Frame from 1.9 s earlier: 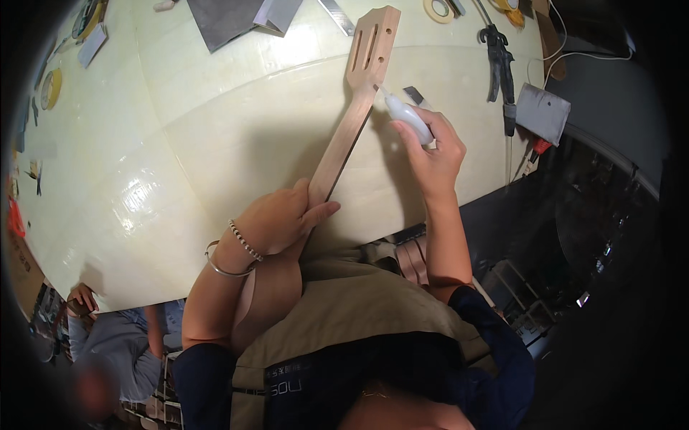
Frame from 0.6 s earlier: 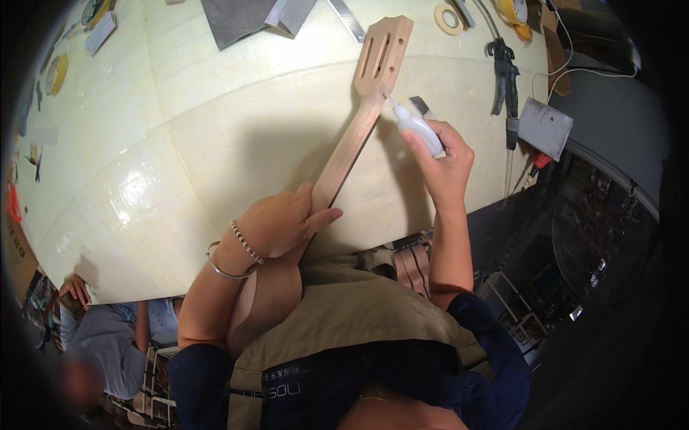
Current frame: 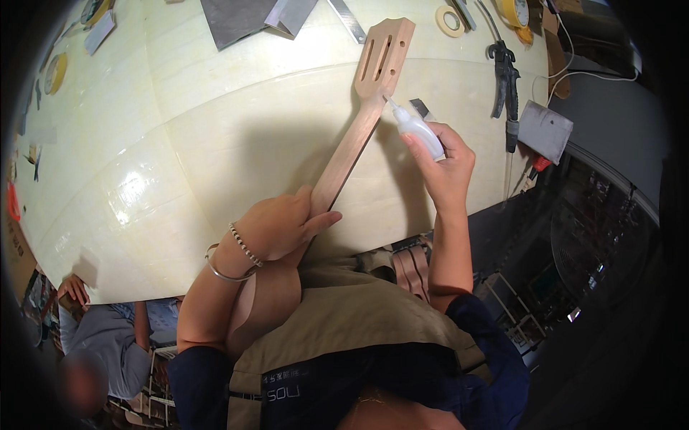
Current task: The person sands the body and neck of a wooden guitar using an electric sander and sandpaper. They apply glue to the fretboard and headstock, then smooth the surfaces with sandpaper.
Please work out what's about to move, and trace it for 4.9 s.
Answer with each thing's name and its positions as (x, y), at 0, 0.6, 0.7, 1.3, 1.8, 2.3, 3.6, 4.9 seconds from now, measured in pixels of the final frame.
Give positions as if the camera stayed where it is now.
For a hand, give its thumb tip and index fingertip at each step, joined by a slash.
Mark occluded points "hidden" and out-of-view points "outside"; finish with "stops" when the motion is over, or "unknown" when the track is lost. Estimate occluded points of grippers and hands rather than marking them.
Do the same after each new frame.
white plastic glue bottle: (420, 133) (415, 129) (415, 131) (413, 123) (464, 74) (240, 43) stops
flat gray sanding pad: hidden hidden hidden hidden outside outside (388, 117) (387, 115)
right hand: (404, 136)/(415, 127) (400, 134)/(412, 124) (401, 135)/(412, 126) (402, 128)/(413, 118) (447, 81)/(452, 68) (259, 50)/(277, 40) (383, 138)/(379, 106) (374, 122)/(368, 90)

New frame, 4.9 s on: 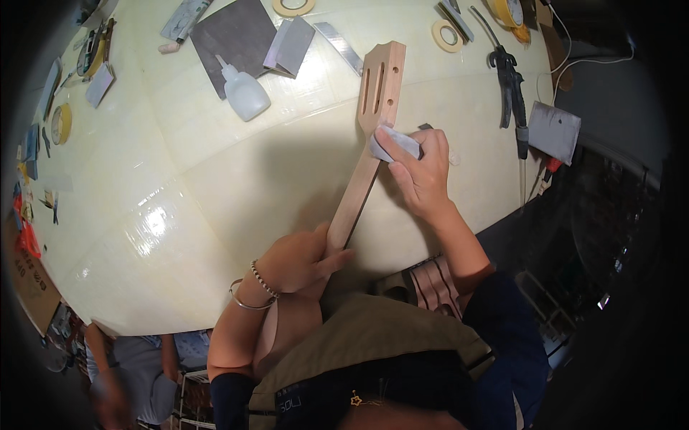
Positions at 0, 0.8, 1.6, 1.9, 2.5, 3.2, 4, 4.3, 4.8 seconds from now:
flat gray sanding pad: (395, 145) (387, 135) (384, 126) (429, 75) (388, 117) (438, 114) (401, 34) stops
narrow gray sanding block: (455, 20) (455, 20) (455, 20) (455, 20) (455, 20) (455, 20) (452, 13) (440, 94) (378, 120)
right hand: (383, 153)/(373, 124) (377, 155)/(367, 127) (382, 150)/(369, 125) (411, 108)/(406, 76) (392, 130)/(387, 95) (423, 129)/(418, 116) (437, 14)/(464, 14) (416, 103)/(436, 72) (370, 152)/(364, 118)

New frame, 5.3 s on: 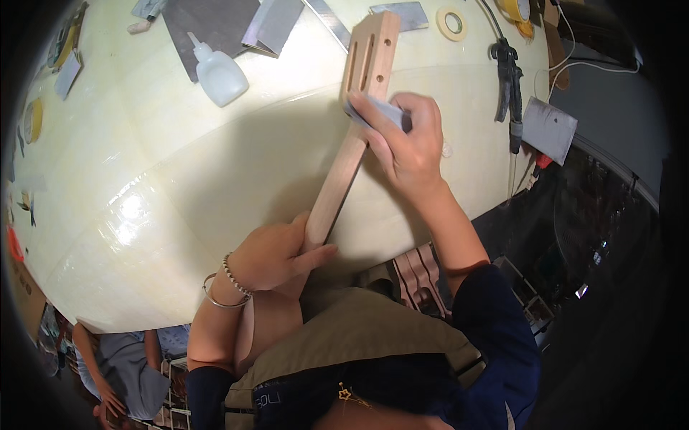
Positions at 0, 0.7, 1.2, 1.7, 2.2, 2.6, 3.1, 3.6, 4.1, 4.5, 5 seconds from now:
narrow gray sanding block: (379, 112) (378, 125) (388, 119) (391, 121) (382, 127) (404, 123) (402, 110) (388, 132) (382, 127) (382, 114) (388, 122)
right hand: (366, 141)/(360, 106) (361, 143)/(355, 108) (372, 144)/(364, 114) (377, 126)/(373, 96) (363, 140)/(353, 111) (422, 122)/(392, 89) (379, 133)/(378, 101) (365, 144)/(363, 111) (364, 144)/(363, 107) (364, 140)/(368, 104) (367, 140)/(373, 103)

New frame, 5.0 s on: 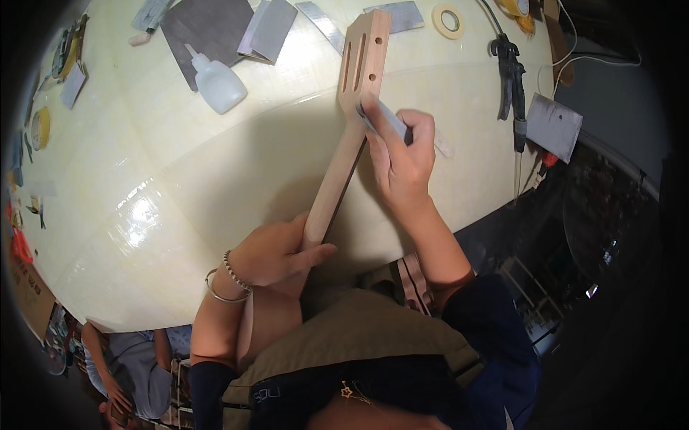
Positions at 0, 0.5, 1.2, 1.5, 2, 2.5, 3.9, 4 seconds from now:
small wooden guitar: (313, 234) (313, 234) (310, 211) (147, 363) (236, 304) (255, 367) outside outside
narrow gray sanding block: (384, 120) (384, 123) (439, 6) stops
left hand: (331, 250)/(315, 232) (329, 247)/(316, 226) (327, 219)/(317, 218) (109, 378)/(129, 309) outside outside outside outside
right hand: (364, 139)/(366, 102) (365, 140)/(358, 111) (346, 25)/outside (391, 112)/(379, 73) (518, 160)/(484, 121) (525, 163)/(489, 134) (351, 185)/(315, 196) (340, 206)/(309, 215)

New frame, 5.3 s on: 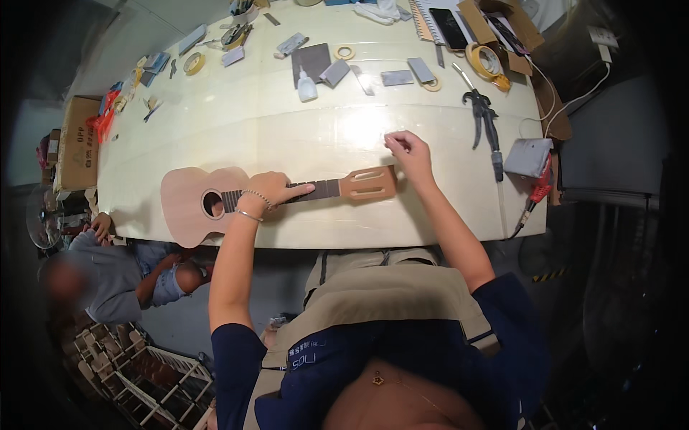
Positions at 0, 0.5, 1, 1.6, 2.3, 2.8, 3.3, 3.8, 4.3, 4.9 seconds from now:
white plastic glue bottle: (307, 88) (316, 85) (380, 189) (314, 97) stops
folded gray sandpaper: (335, 73) (335, 73) (335, 73) (335, 73) (366, 152) (353, 184) (352, 187) (354, 184) (353, 179) (348, 178)
left hand: (314, 191)/(280, 208) (313, 182)/(285, 191) (306, 183)/(277, 189) (308, 187)/(277, 191) (309, 185)/(278, 188) (301, 182)/(274, 186) stops
right hand: (393, 142)/(391, 140) (309, 89)/(329, 85) (376, 187)/(385, 181) (311, 98)/(324, 93) (374, 164)/(361, 146) (365, 200)/(351, 182) (366, 199)/(347, 184) (364, 195)/(349, 180) (365, 188)/(348, 176) (361, 187)/(343, 175)

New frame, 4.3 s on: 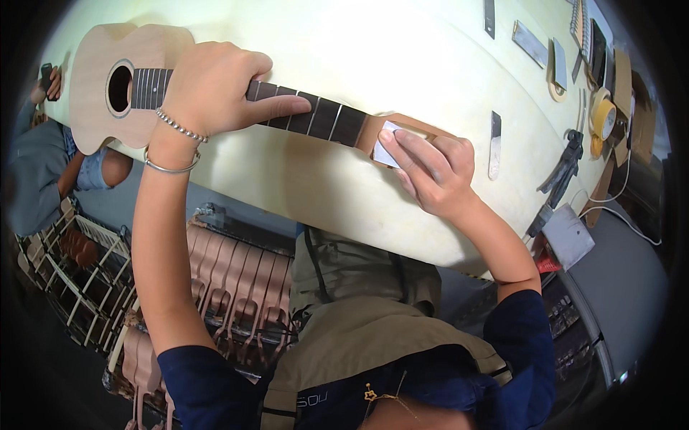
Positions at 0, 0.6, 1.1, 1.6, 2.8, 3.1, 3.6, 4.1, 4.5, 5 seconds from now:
white plastic glue bottle: outside outside outside outside outside outside outside (413, 177) stops
folded gray sandpaper: (392, 146) (384, 138) (397, 153) (391, 150) (427, 156) outside outside hidden hidden hidden
left hand: (293, 103)/(235, 87) (296, 102)/(236, 85) (297, 102)/(233, 86) (294, 103)/(233, 87) (293, 104)/(236, 90) (306, 106)/(242, 94) (305, 104)/(244, 91) (303, 105)/(235, 89) (294, 101)/(234, 86) (292, 103)/(233, 85)
right hand: (396, 161)/(385, 135) (393, 157)/(378, 128) (397, 170)/(383, 147) (393, 166)/(386, 150) (434, 157)/(432, 138) (489, 4)/outside outside (411, 183)/(422, 163) stops

